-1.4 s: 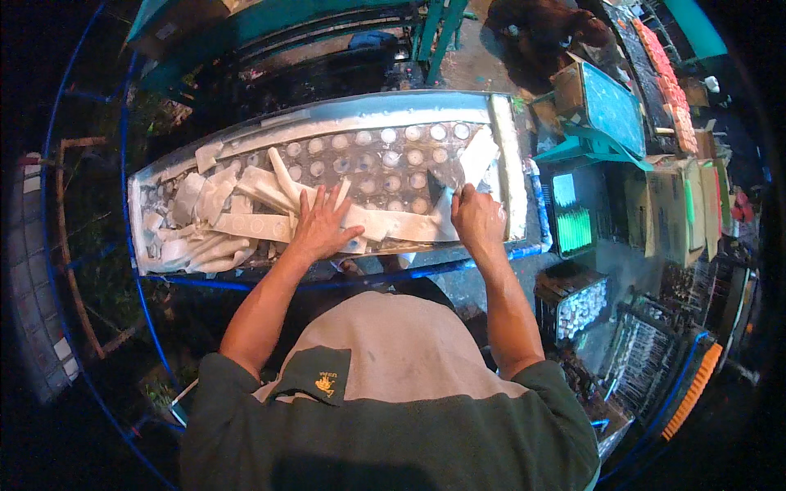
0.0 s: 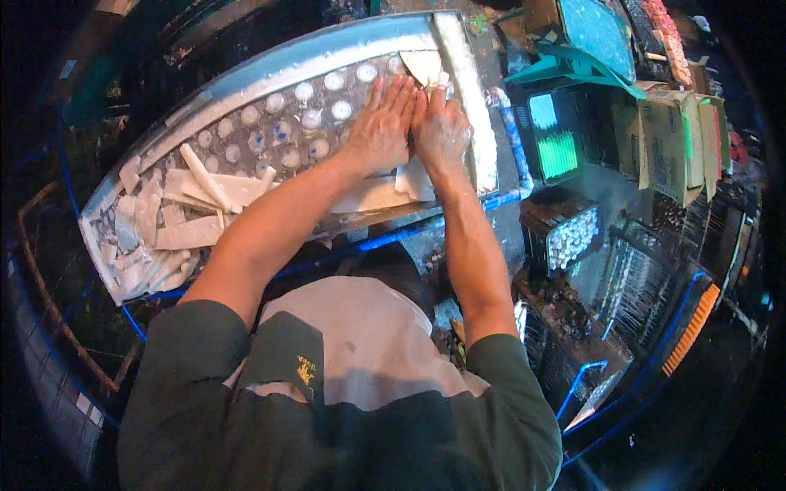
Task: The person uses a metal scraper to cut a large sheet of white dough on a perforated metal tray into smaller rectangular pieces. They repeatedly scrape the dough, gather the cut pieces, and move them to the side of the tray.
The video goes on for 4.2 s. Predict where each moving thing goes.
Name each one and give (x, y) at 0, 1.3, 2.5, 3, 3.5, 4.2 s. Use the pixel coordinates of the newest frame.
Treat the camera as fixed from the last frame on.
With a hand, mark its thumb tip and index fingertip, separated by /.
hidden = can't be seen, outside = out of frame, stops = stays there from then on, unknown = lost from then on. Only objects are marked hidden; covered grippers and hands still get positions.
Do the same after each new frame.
metal scraper: hidden hidden (343, 130) (314, 127) (286, 120) (267, 127)
long white strip with circle imprints: (194, 233) (194, 233) (194, 233) (234, 236) (237, 230) (252, 223)
wide white dough strip: (375, 194) (375, 194) (330, 204) (276, 199) (265, 191) (261, 185)
rolled white dough strip: (206, 176) (206, 176) (206, 176) (190, 163) hidden hidden
left hand: (409, 136)/(414, 91) (410, 137)/(407, 93) (321, 167)/(293, 129) (246, 185)/(226, 156) (241, 178)/(229, 148) (233, 180)/(219, 160)
right hand: (421, 96)/(436, 97) (417, 106)/(432, 108) (344, 98)/(361, 86) (314, 105)/(330, 92) (289, 107)/(305, 99) (264, 127)/(276, 110)

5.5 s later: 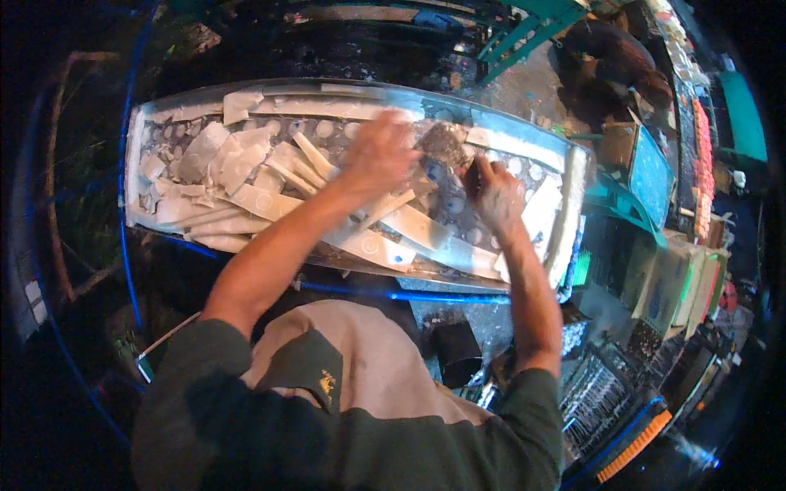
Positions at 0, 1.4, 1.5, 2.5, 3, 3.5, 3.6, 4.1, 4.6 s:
metal scraper: (452, 153) (364, 181) (372, 168) (324, 99) (353, 120) (338, 143) (351, 148) (329, 114) (281, 115)
left hand: (416, 156)/(406, 127) (306, 113)/(280, 81) (304, 107)/(278, 77) (327, 152)/(309, 122) (242, 144)/(222, 130) (284, 116)/(273, 97) (290, 122)/(279, 99) (298, 120)/(290, 96) (275, 108)/(252, 96)
right hand: (462, 173)/(477, 162) (378, 203)/(401, 205) (383, 182)/(410, 185) (336, 109)/(350, 101) (374, 132)/(383, 126) (356, 143)/(367, 127) (372, 159)/(378, 134) (345, 132)/(350, 113) (289, 121)/(294, 112)

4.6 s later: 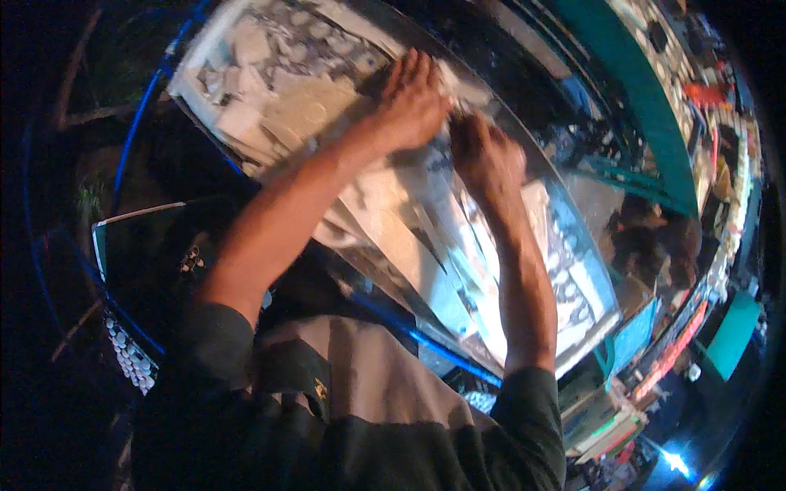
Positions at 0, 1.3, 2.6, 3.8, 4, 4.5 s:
metal scraper: (454, 117) (427, 141) (412, 74) (347, 40) (348, 54) (351, 95)
left hand: (449, 100)/(431, 62) (443, 158)/(445, 130) (414, 68)/(424, 46) (371, 13)/(363, 2) (363, 10)/(357, 14) outside
right hand: (458, 132)/(469, 127) (459, 207)/(468, 199) (437, 107)/(450, 106) (377, 56)/(391, 53) (349, 38)/(361, 30) (309, 12)/(321, 6)

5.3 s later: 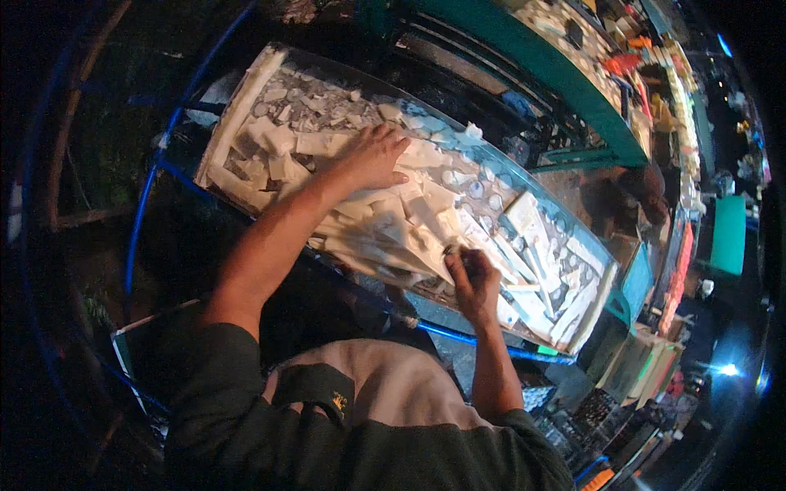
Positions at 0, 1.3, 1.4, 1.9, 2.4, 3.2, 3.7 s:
metal scraper: (450, 241) (520, 247) (520, 247) (520, 247) (520, 247) (520, 247) (502, 232)
ragged white dough piece: hidden (402, 126) (390, 116) (353, 114) (364, 121) stops
small white dough lump: (473, 131) (473, 131) (473, 131) (473, 131) (472, 135) (562, 127) hidden
left hand: (400, 176)/(406, 135) (376, 131)/(383, 127) (364, 123)/(372, 115) (349, 126)/(340, 115) (467, 139)/(455, 131) (402, 191)/(407, 172) (367, 230)/(353, 193)
right hand: (449, 259)/(455, 258) (427, 163)/(429, 159) (432, 170)/(433, 166) (433, 174)/(435, 168) (571, 84)/(559, 83) (561, 132)/(552, 129) (486, 244)/(495, 220)

